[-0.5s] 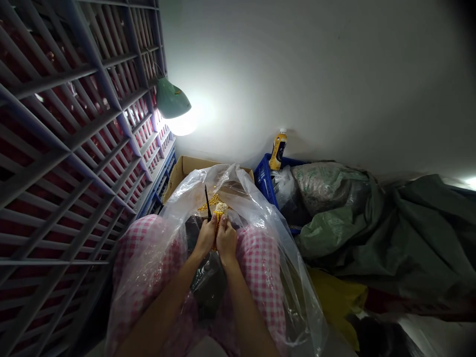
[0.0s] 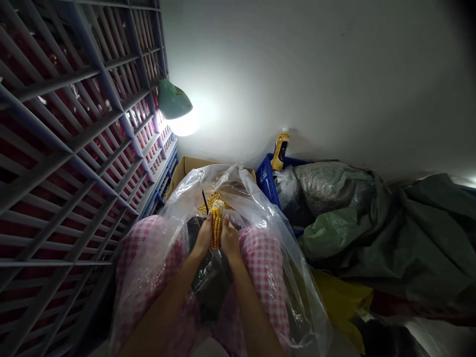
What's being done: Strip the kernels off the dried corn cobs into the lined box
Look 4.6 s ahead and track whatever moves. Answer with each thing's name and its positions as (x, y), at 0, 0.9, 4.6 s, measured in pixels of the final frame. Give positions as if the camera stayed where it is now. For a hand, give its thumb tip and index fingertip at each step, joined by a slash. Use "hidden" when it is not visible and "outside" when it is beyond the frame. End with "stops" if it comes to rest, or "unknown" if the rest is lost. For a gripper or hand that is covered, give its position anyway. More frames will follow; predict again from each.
dried yellow corn cob: (216, 224) (218, 215) (214, 229)
right hand: (227, 216)/(215, 221) (225, 221)/(216, 224) (226, 228)/(214, 233)

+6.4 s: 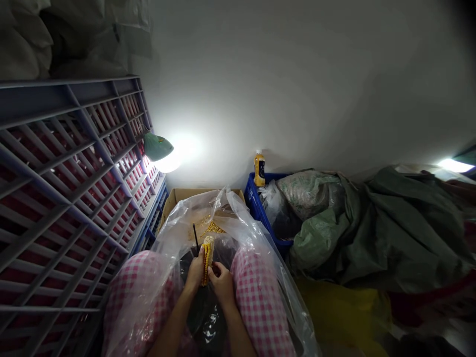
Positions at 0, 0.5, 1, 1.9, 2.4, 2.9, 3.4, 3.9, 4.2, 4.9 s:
black metal tool with orange handle: (197, 245) (197, 246) (199, 247) (199, 249) (208, 254) (217, 259) (214, 288) (218, 293) (219, 301) (218, 319)
right hand: (209, 267)/(207, 263) (209, 267)/(207, 264) (216, 267)/(210, 264) (211, 271)/(208, 267) (217, 266)/(211, 265) (215, 267)/(215, 269) (219, 310)/(219, 296) (224, 315)/(220, 296) (227, 327)/(222, 308) (227, 347)/(221, 326)

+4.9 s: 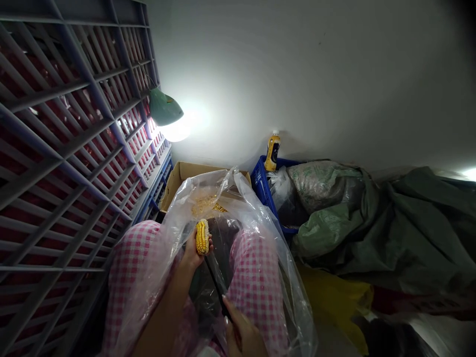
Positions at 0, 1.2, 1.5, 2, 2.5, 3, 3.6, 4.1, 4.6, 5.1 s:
black metal tool with orange handle: (218, 292) (219, 289) (213, 288) (218, 280) (217, 290) (217, 293) (218, 292) (218, 286) (218, 290) (215, 283)
right hand: (227, 317)/(220, 298) (225, 310)/(220, 294) (215, 305)/(215, 292) (220, 308)/(218, 288) (219, 302)/(218, 289) (221, 297)/(217, 288) (220, 299)/(218, 287) (222, 306)/(218, 288) (219, 298)/(218, 284) (217, 295)/(215, 282)

